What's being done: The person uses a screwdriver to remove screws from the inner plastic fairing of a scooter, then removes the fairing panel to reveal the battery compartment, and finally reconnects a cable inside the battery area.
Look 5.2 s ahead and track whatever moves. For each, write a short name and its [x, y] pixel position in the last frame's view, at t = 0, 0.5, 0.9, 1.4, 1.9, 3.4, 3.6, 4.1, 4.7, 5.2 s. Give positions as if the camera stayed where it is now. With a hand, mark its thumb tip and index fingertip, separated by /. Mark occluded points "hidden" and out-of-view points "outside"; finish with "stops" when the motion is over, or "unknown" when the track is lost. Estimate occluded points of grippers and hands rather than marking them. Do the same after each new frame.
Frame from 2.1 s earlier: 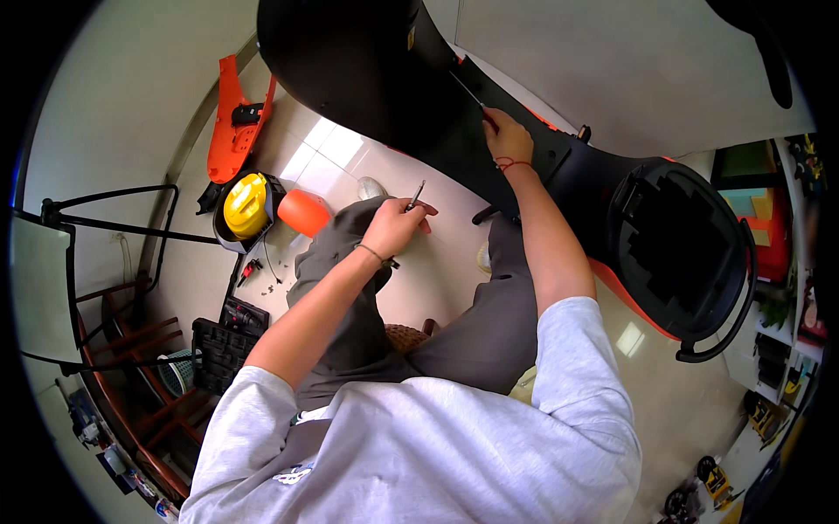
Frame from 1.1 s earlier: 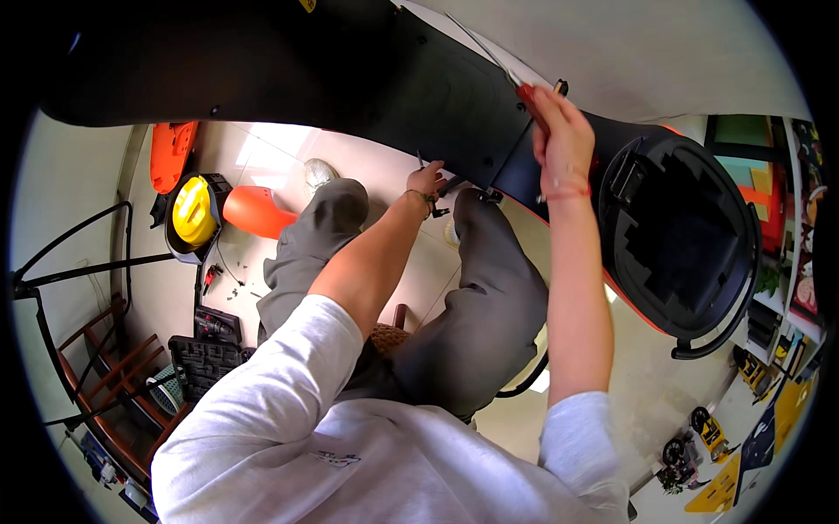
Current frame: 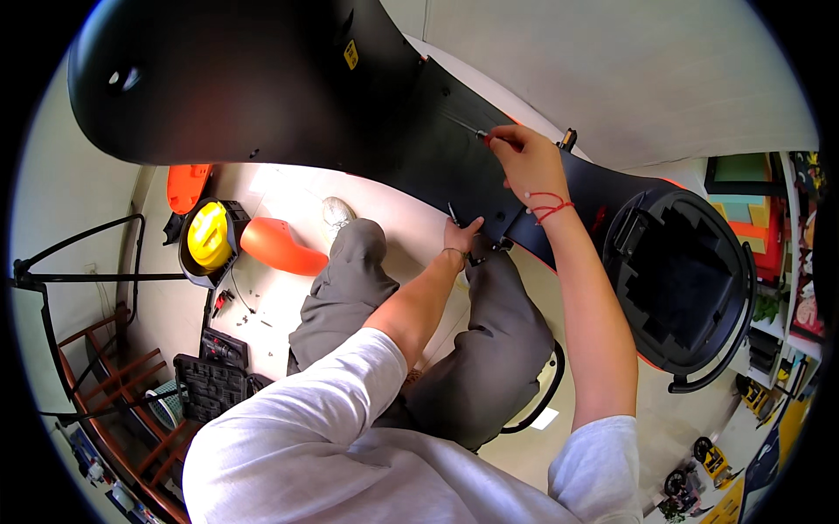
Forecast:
red-handled screwdriver: [477, 132] [423, 125] [394, 109] [439, 144] [440, 167] [449, 147] [456, 152] [454, 160] [413, 150] [409, 143]
black L-shaped socket wrench: [458, 225] [457, 234] [454, 233] [459, 237] [468, 262] [453, 232] [461, 230] [460, 234] [460, 232] [428, 234]
left hand: [482, 218]/[466, 219] [480, 229]/[466, 229] [475, 226]/[459, 227] [480, 222]/[465, 222] [476, 221]/[471, 216] [477, 228]/[469, 223] [481, 225]/[474, 221] [479, 225]/[471, 224] [482, 226]/[470, 224] [433, 198]/[429, 201]
right hand: [497, 139]/[495, 134] [445, 122]/[437, 129] [396, 96]/[397, 103] [456, 149]/[454, 153] [451, 184]/[453, 178] [468, 165]/[463, 158] [475, 167]/[468, 148] [472, 175]/[467, 159] [419, 148]/[422, 142] [386, 127]/[389, 125]

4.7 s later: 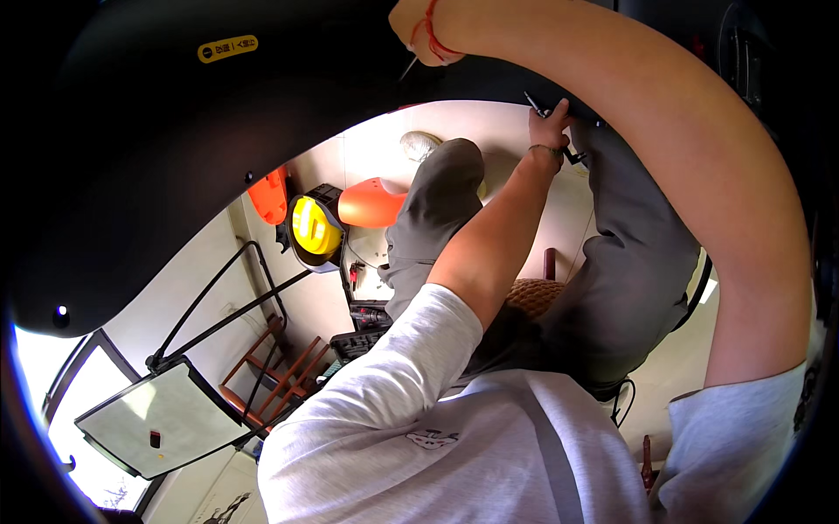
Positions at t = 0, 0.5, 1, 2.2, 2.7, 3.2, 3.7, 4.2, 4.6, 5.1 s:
red-handled screwdriver: [413, 63] [407, 58] [414, 63] [450, 80] [421, 53] [458, 108] [468, 105] [466, 96] [447, 107] [453, 106]
black L-shaped socket wrench: [545, 117] [511, 133] [469, 121] hidden [494, 116] [476, 99] stops
left hand: [565, 102]/[553, 104] [494, 94]/[495, 97] [468, 86]/[461, 97] [488, 86]/[482, 88] [500, 86]/[491, 90] [499, 89]/[498, 87] [499, 88]/[502, 87] [493, 87]/[501, 88] [492, 90]/[503, 93] [492, 90]/[508, 95]
right hand: [416, 57]/[419, 48] [365, 60]/[372, 55] [457, 53]/[460, 48] [476, 90]/[474, 84] [476, 57]/[472, 54] [477, 128]/[475, 114] [486, 123]/[487, 111] [488, 111]/[487, 103] [469, 127]/[471, 113] [468, 126]/[470, 121]

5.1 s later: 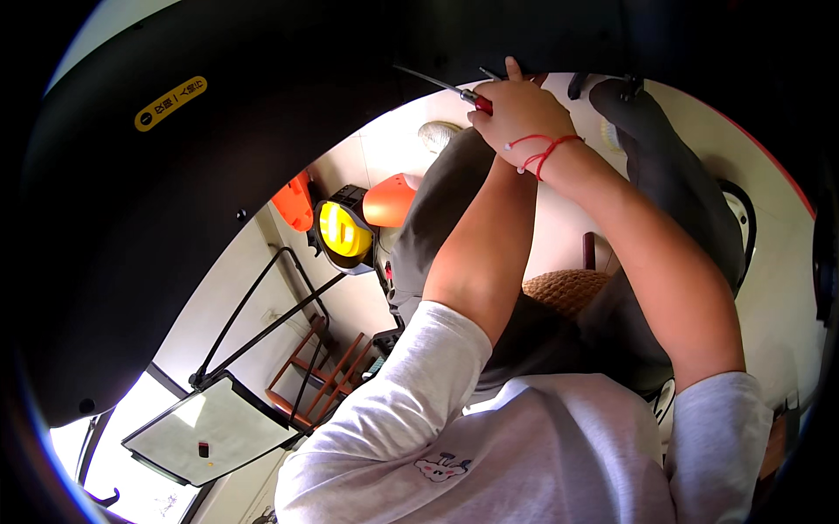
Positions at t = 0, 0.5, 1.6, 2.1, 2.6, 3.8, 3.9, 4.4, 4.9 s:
red-handled screwdriver: [464, 94] [446, 114] [633, 2] [645, 53] [680, 144] [574, 186] [581, 187] [602, 192] [593, 195]
black L-shaped socket wrench: [493, 75] [526, 110] [532, 101] [540, 115] [558, 180] [490, 280] stops
black plastic cover panel: [524, 29] [524, 29] [505, 1] [542, 23] [593, 99] [548, 210] [554, 204] [563, 174] [554, 176]
left hand: [508, 68]/[527, 72] [506, 69]/[533, 78] [515, 62]/[524, 70] [544, 80]/[545, 88] [559, 144]/[571, 168] [505, 272]/[513, 269] [509, 268]/[515, 265] [492, 270]/[498, 266] [499, 268]/[503, 262]
right hand: [483, 115]/[486, 109] [453, 143]/[465, 146] [604, 18]/[628, 31] [636, 80]/[649, 83] [666, 171]/[676, 174] [592, 221]/[590, 213] [597, 219]/[595, 212] [610, 212]/[613, 210] [600, 218]/[607, 208]

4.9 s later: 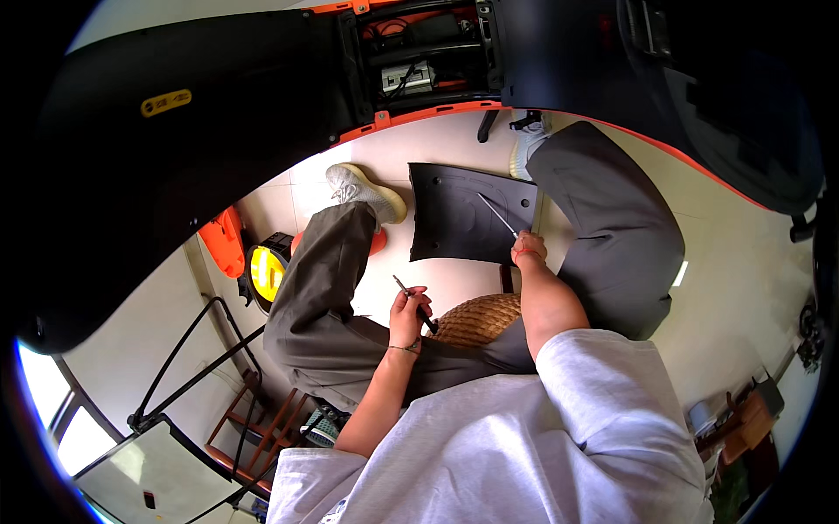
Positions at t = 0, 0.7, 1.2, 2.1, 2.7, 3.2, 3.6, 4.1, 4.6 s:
red-handled screwdriver: [510, 228] [487, 225] [776, 110] hidden hidden hidden hidden hidden hidden
black L-shaped socket wrench: [418, 308] [440, 306] [456, 297] [441, 297] [381, 200] [377, 152] [374, 152] [374, 151] [368, 145]
black plastic cover panel: [472, 214] [491, 207] stops
left hand: [421, 294]/[425, 289] [441, 290]/[446, 287] [459, 286]/[461, 282] [442, 286]/[444, 278] [360, 176]/[375, 176] [362, 146]/[377, 140] [358, 146]/[373, 138] [359, 145]/[375, 138] [358, 141]/[374, 145]
right hand: [518, 248]/[525, 239] [494, 261]/[498, 238] [788, 153]/[787, 120] [705, 53]/[699, 43] [395, 227]/[409, 216] [391, 163]/[399, 161] [387, 164]/[393, 159] [387, 164]/[392, 159] [376, 137]/[373, 160]

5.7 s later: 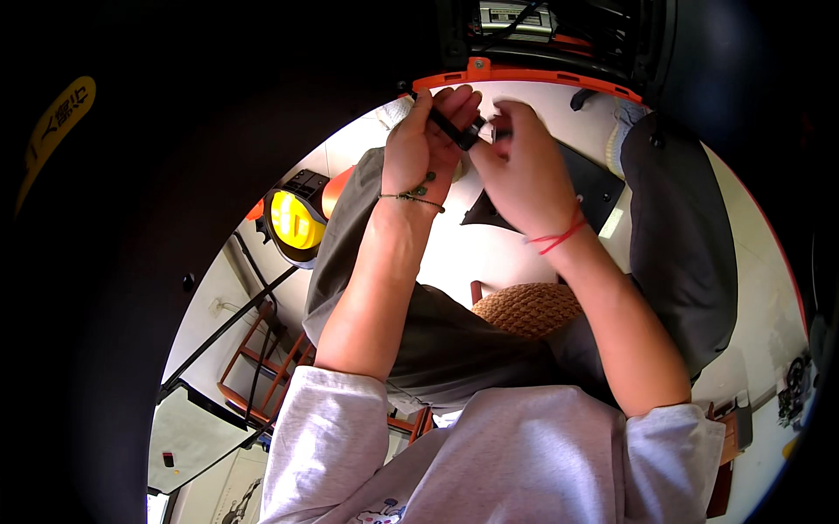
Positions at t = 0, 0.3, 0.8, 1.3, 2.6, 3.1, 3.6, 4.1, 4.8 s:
black L-shaped socket wrench: [447, 126] [453, 115] [460, 114] [454, 113] [451, 118] [450, 112] [451, 116] [447, 119] [451, 109]
right hand: [477, 138]/[482, 123] [473, 135]/[468, 119] [474, 139]/[480, 115] [468, 137]/[474, 129] [477, 150]/[473, 130] [474, 139]/[484, 123] [473, 142]/[467, 117] [468, 135]/[481, 150] [484, 146]/[470, 125]

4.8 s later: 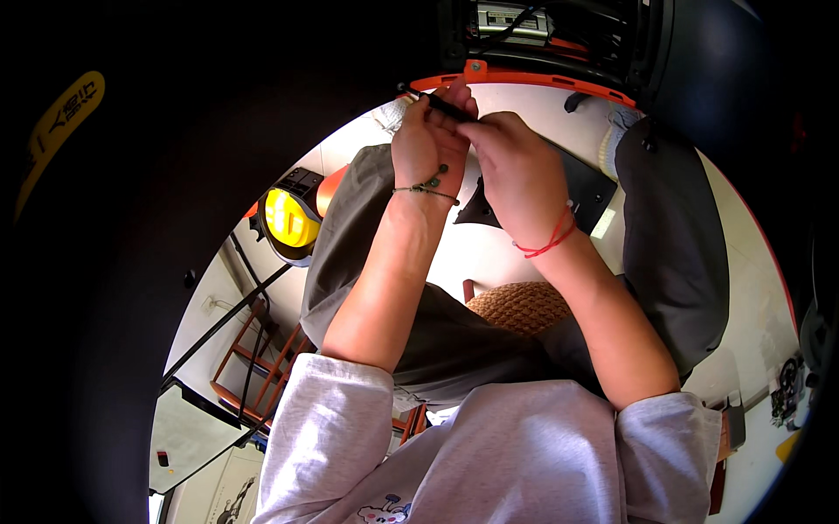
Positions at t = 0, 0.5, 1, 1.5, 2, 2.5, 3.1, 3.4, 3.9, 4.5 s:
left hand: [422, 94]/[449, 90] [416, 93]/[447, 89] [422, 95]/[445, 87] [420, 97]/[445, 91] [420, 96]/[446, 85] [421, 92]/[437, 86] [402, 94]/[413, 82] [404, 92]/[415, 82] [403, 91]/[416, 82] [414, 89]/[423, 83]
right hand: [482, 147]/[469, 127] [472, 137]/[477, 130] [471, 142]/[479, 129] [464, 152]/[469, 124] [475, 132]/[484, 113] [484, 130]/[477, 104] [491, 127]/[484, 95] [486, 135]/[467, 109] [482, 133]/[479, 99] [482, 134]/[456, 103]

